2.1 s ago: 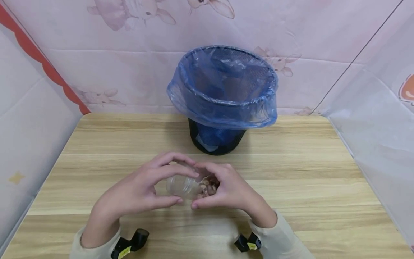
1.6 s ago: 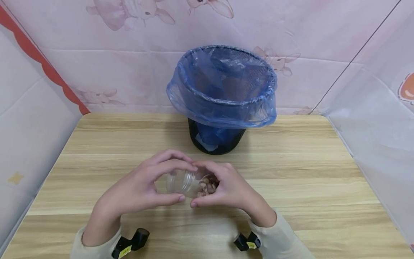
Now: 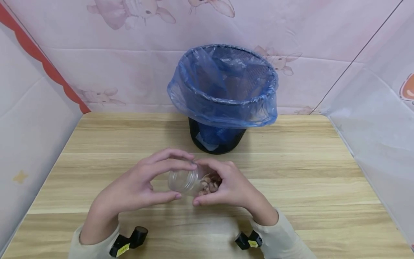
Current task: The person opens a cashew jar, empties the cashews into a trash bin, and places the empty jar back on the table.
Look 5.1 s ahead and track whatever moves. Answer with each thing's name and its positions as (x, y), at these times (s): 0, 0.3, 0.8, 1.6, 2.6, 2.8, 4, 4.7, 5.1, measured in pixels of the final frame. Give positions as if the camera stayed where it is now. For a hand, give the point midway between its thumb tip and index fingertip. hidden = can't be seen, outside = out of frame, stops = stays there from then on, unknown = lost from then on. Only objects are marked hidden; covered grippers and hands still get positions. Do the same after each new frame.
clear jar lid: (181, 178) (181, 178) (180, 177) (174, 169) (156, 152) (154, 149) (151, 148) (150, 157) (150, 161)
left hand: (185, 184) (186, 182) (186, 179) (176, 168) (164, 148) (161, 145) (161, 149) (157, 158) (157, 162)

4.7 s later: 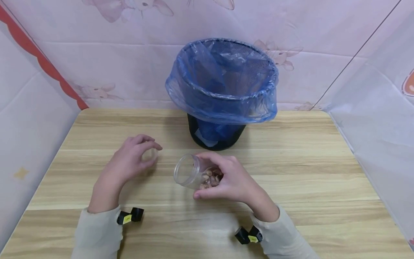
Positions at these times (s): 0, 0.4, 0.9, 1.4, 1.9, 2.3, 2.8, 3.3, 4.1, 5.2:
clear plastic jar: (199, 174) (198, 174) (198, 174) (199, 174) (199, 173) (199, 173) (202, 173) (211, 167) (234, 151) (287, 80)
clear jar lid: (148, 154) (149, 158) (149, 158) (148, 159) (149, 160) (149, 160) (138, 160) stops
cashews: (211, 178) (210, 178) (211, 178) (211, 177) (211, 178) (211, 177) (214, 177) (224, 174) (240, 164) (294, 104)
left hand: (156, 155) (155, 158) (155, 160) (154, 162) (154, 163) (155, 162) (165, 150) (185, 110) (205, 97) (199, 95)
right hand: (192, 176) (192, 177) (192, 176) (192, 176) (193, 176) (193, 175) (195, 174) (204, 170) (226, 152) (274, 77)

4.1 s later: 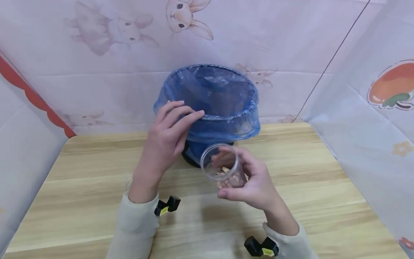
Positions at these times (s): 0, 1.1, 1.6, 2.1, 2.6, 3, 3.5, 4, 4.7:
clear plastic jar: (224, 168) (265, 99) (261, 93) (257, 90) (254, 89) (253, 89) (252, 88) (251, 87) (248, 87)
cashews: (230, 179) (274, 119) (273, 113) (271, 108) (269, 106) (269, 106) (268, 104) (268, 103) (259, 94)
right hand: (215, 169) (254, 97) (250, 94) (246, 89) (243, 89) (240, 88) (238, 90) (238, 90) (233, 91)

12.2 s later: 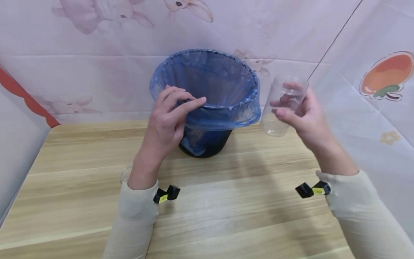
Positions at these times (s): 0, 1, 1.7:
clear plastic jar: (283, 106) (256, 152) (256, 155)
right hand: (276, 97) (255, 147) (253, 151)

